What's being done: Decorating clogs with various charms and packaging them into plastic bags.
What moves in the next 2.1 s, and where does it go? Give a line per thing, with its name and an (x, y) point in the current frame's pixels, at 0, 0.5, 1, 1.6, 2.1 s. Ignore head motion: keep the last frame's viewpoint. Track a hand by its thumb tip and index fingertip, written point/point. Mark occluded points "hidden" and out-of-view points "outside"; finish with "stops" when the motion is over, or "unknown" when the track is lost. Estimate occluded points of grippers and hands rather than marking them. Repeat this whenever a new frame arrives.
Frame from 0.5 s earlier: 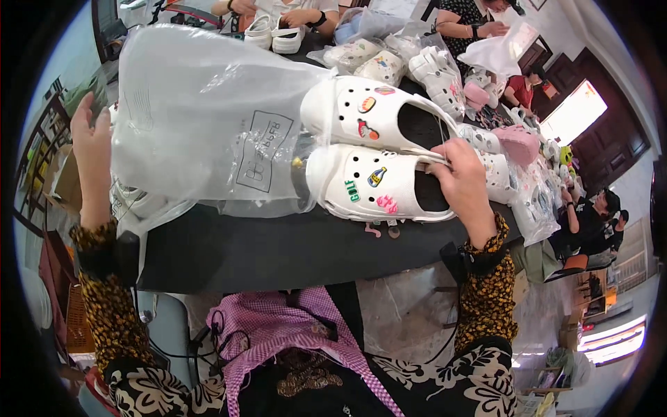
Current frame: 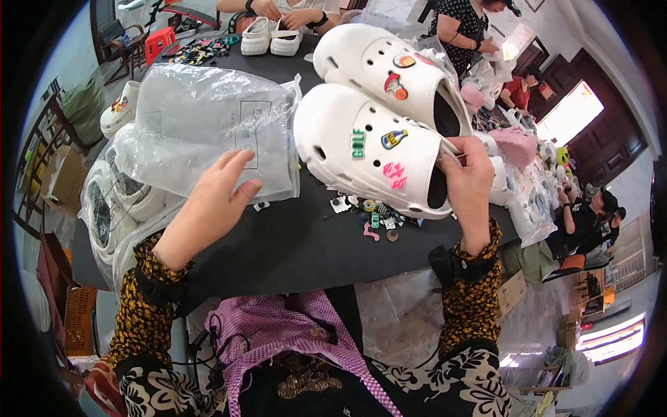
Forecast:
white clog with golf, bottle and pink charms: (375, 151) (296, 164) (246, 187) (244, 197) (233, 174)
white clog with orange and red charms: (394, 78) (326, 103) (307, 170) (307, 170) (311, 191)
left hand: (250, 182)/(251, 153) (243, 183)/(248, 162) (208, 160)/(207, 149) (262, 184)/(249, 152) (259, 166)/(252, 165)
right hand: (440, 156)/(443, 147) (355, 173)/(361, 161) (287, 242)/(277, 199) (348, 190)/(349, 167) (326, 237)/(325, 199)

